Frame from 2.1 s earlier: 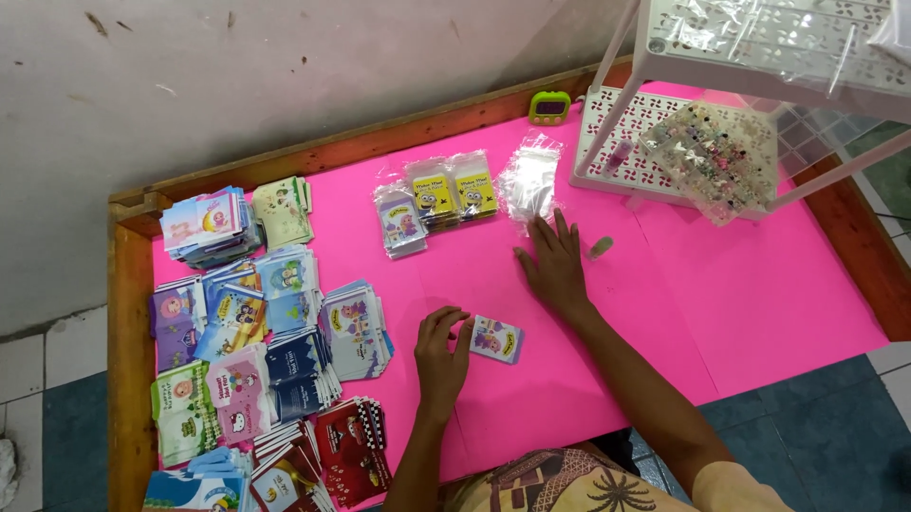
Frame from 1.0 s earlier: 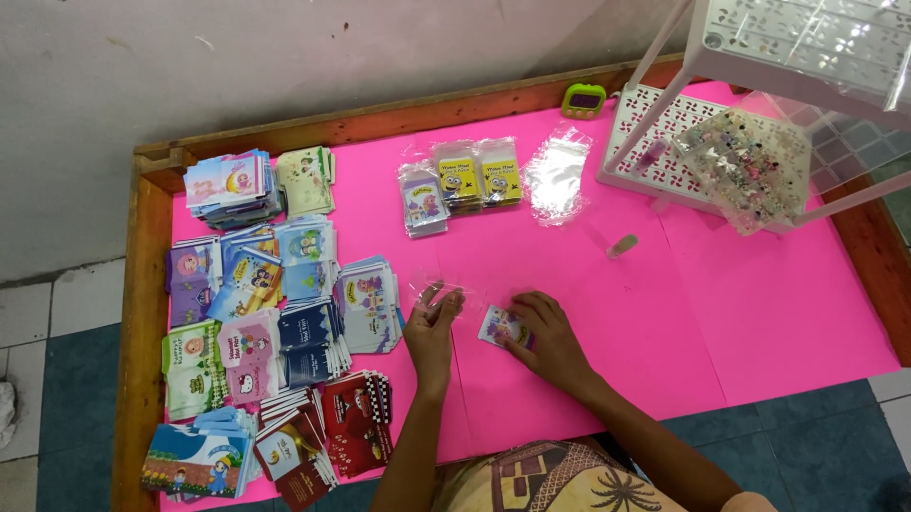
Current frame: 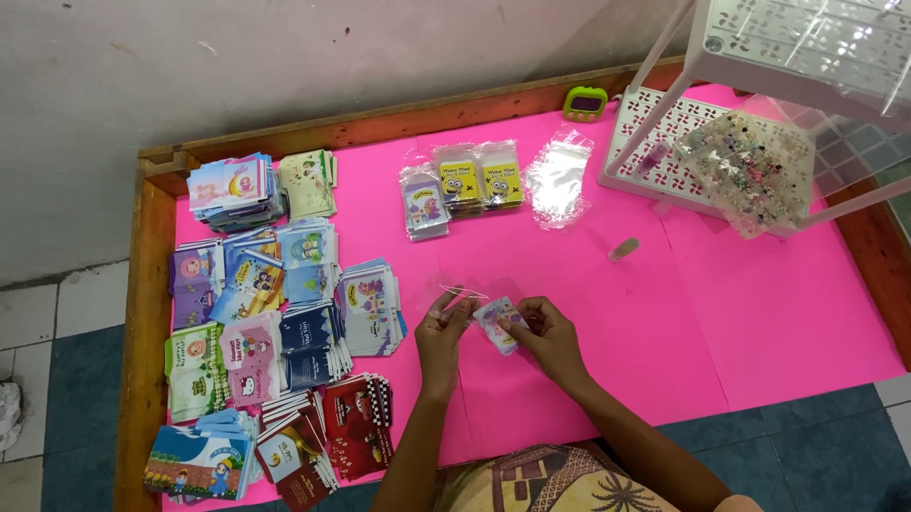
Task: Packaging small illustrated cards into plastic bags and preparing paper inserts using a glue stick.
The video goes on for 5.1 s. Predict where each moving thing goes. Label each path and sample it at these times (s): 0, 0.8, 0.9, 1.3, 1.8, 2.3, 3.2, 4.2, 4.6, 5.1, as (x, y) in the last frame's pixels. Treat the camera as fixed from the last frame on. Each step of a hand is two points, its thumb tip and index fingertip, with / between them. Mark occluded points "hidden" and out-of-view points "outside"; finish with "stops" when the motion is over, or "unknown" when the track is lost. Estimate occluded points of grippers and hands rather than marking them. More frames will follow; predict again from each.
folded lilac cartoon card: (503, 324) (491, 316) (488, 314) (493, 306) (496, 299) (496, 301) (494, 315) (495, 302) (495, 296) (435, 239)
clear plastic bag: (460, 299) (461, 298) (470, 301) (488, 303) (498, 299) (501, 302) (500, 314) (495, 294) (495, 289) (434, 233)
left hand: (464, 304)/(457, 289) (477, 310)/(458, 284) (484, 314)/(464, 286) (492, 322)/(477, 303) (484, 313)/(477, 306) (489, 316)/(481, 318) (483, 319)/(479, 313) (500, 313)/(492, 314) (485, 301)/(479, 304) (428, 247)/(408, 236)
right hand: (502, 327)/(514, 313) (508, 328)/(514, 308) (505, 327)/(512, 306) (516, 320)/(518, 303) (517, 316)/(519, 304) (511, 321)/(515, 310) (536, 299)/(525, 299) (513, 309)/(514, 302) (523, 302)/(519, 292) (514, 310)/(518, 323)

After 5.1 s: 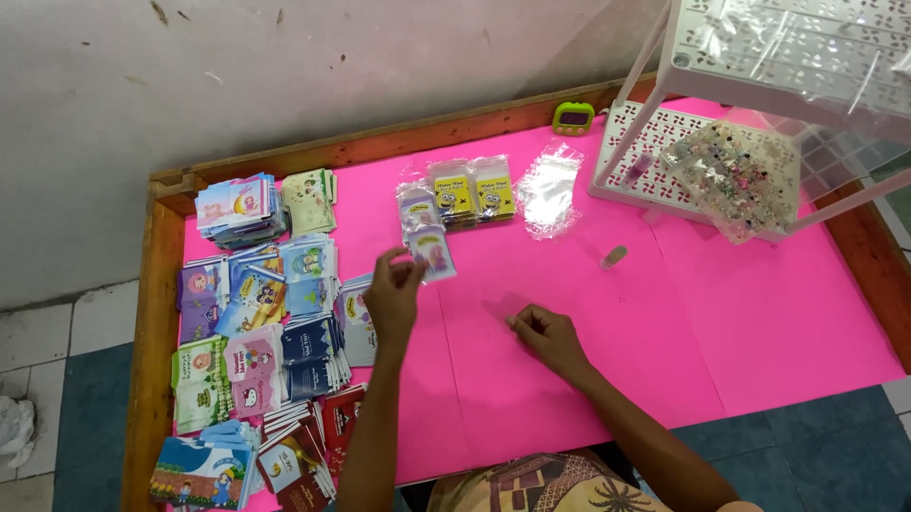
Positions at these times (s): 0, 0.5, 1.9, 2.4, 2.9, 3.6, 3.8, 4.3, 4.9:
folded lilac cartoon card: (430, 255) (418, 217) stops
clear plastic bag: (428, 249) (417, 211) stops
unfolded cartoon card with white back: (362, 323) (362, 323) (364, 313) (363, 304) (496, 351) (498, 314) (499, 311) (501, 300) (499, 298)
glue stick: (613, 257) (613, 257) (613, 257) (613, 257) (613, 257) (613, 257) (617, 254) (529, 310) (523, 324)
left hand: (425, 263)/(406, 253) (411, 223)/(396, 216) (392, 310)/(383, 319) (381, 301)/(379, 300) (497, 332)/(486, 334) (477, 307)/(474, 288) (481, 308)/(484, 302) (500, 309)/(493, 295) (511, 317)/(511, 313)
right hand: (511, 322)/(516, 335) (506, 330)/(511, 337) (503, 336)/(507, 340) (506, 330)/(508, 333) (513, 329)/(511, 314) (591, 267)/(643, 255) (603, 256)/(616, 252) (521, 320)/(530, 304) (511, 330)/(520, 312)

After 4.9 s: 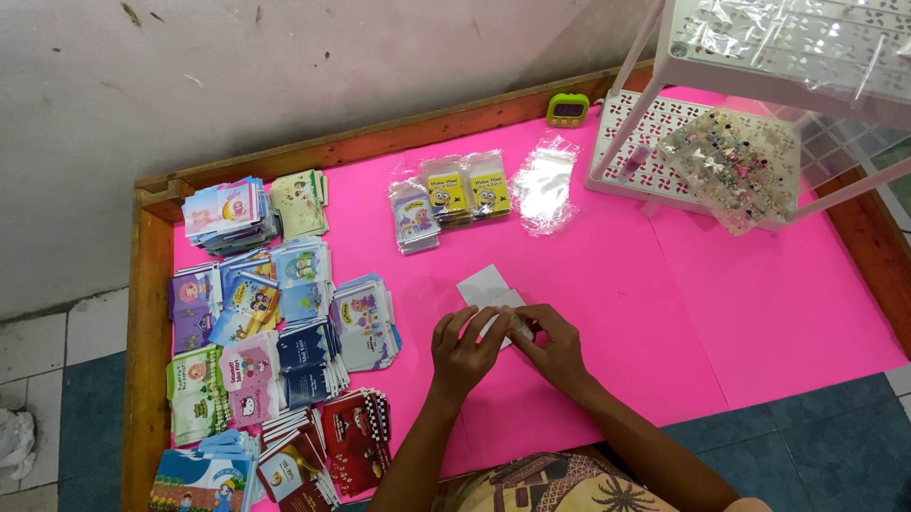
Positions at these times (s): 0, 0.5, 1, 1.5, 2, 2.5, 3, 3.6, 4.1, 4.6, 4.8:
glue stick: (518, 324) (519, 324) (520, 318) (522, 315) (517, 340) (522, 327) (519, 289) (513, 337) (525, 303) (526, 317) (519, 291)
left hand: (507, 317)/(506, 313) (512, 326)/(507, 308) (509, 329)/(510, 314) (520, 337)/(516, 303) (486, 324)/(488, 309) stops
right hand: (507, 330)/(515, 311) (509, 329)/(512, 315) (524, 322)/(512, 316) (523, 318)/(508, 311) (508, 346)/(512, 333) (515, 339)/(522, 319) (513, 298)/(518, 285) (508, 347)/(511, 333) (520, 314)/(526, 302) (519, 331)/(525, 315) (513, 301)/(517, 287)

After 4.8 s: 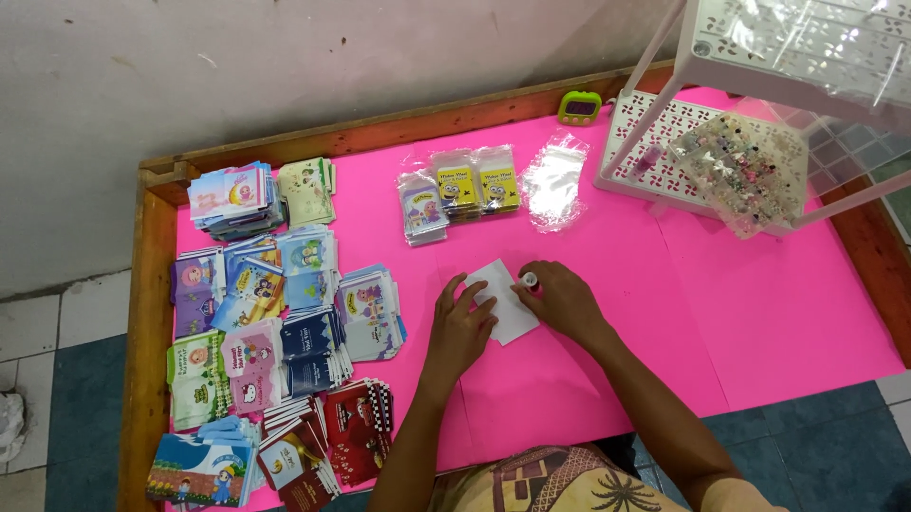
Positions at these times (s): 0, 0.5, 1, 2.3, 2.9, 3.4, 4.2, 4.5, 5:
glue stick: (527, 282) (510, 335) (535, 292) (522, 336) (543, 316) (536, 308) (531, 325) (530, 293) (518, 334)
right hand: (519, 291)/(524, 278) (506, 345)/(504, 327) (525, 304)/(532, 287) (518, 347)/(515, 333) (534, 332)/(538, 316) (529, 323)/(532, 306) (522, 338)/(527, 323) (523, 301)/(521, 286) (510, 344)/(513, 332)

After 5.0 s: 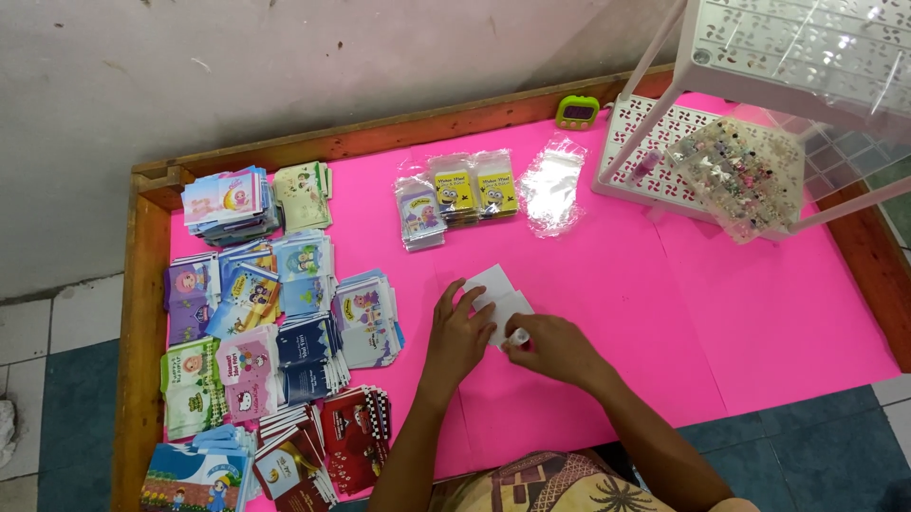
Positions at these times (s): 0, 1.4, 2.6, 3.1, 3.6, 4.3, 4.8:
glue stick: (517, 338) (503, 306) (598, 266) stops
left hand: (491, 325)/(492, 307) (491, 322)/(491, 306) (510, 325)/(501, 326) (496, 326)/(494, 323) (485, 331)/(494, 302) (485, 334)/(504, 325) (484, 335)/(499, 323)
right hand: (509, 349)/(511, 337) (497, 313)/(499, 303) (576, 279)/(611, 249) (525, 320)/(531, 313) (496, 332)/(509, 325) (542, 316)/(548, 312) (496, 330)/(507, 326)

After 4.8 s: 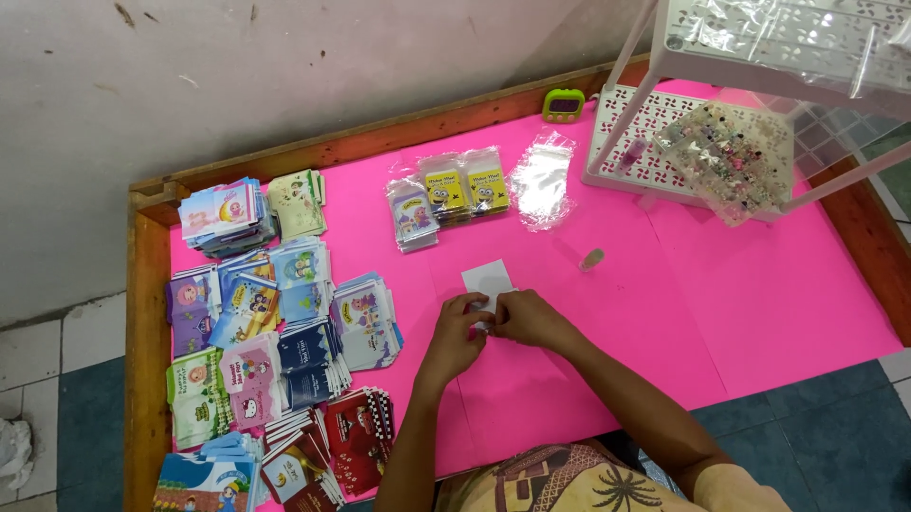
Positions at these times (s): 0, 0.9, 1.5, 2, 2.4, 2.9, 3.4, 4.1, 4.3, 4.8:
unfolded cartoon card with white back: (488, 292) (491, 293) (489, 296) (507, 334) stops
left hand: (481, 335)/(496, 323) (482, 334)/(498, 323) (493, 338)/(496, 315) (505, 324)/(496, 304) (501, 325)/(504, 312) (494, 326)/(502, 316) stops
right hand: (494, 330)/(504, 326) (506, 325)/(521, 320) (531, 310)/(535, 295) (516, 305)/(510, 303) (530, 313)/(520, 309) (504, 301)/(513, 299) (517, 306)/(518, 303) (511, 304)/(518, 301) stops

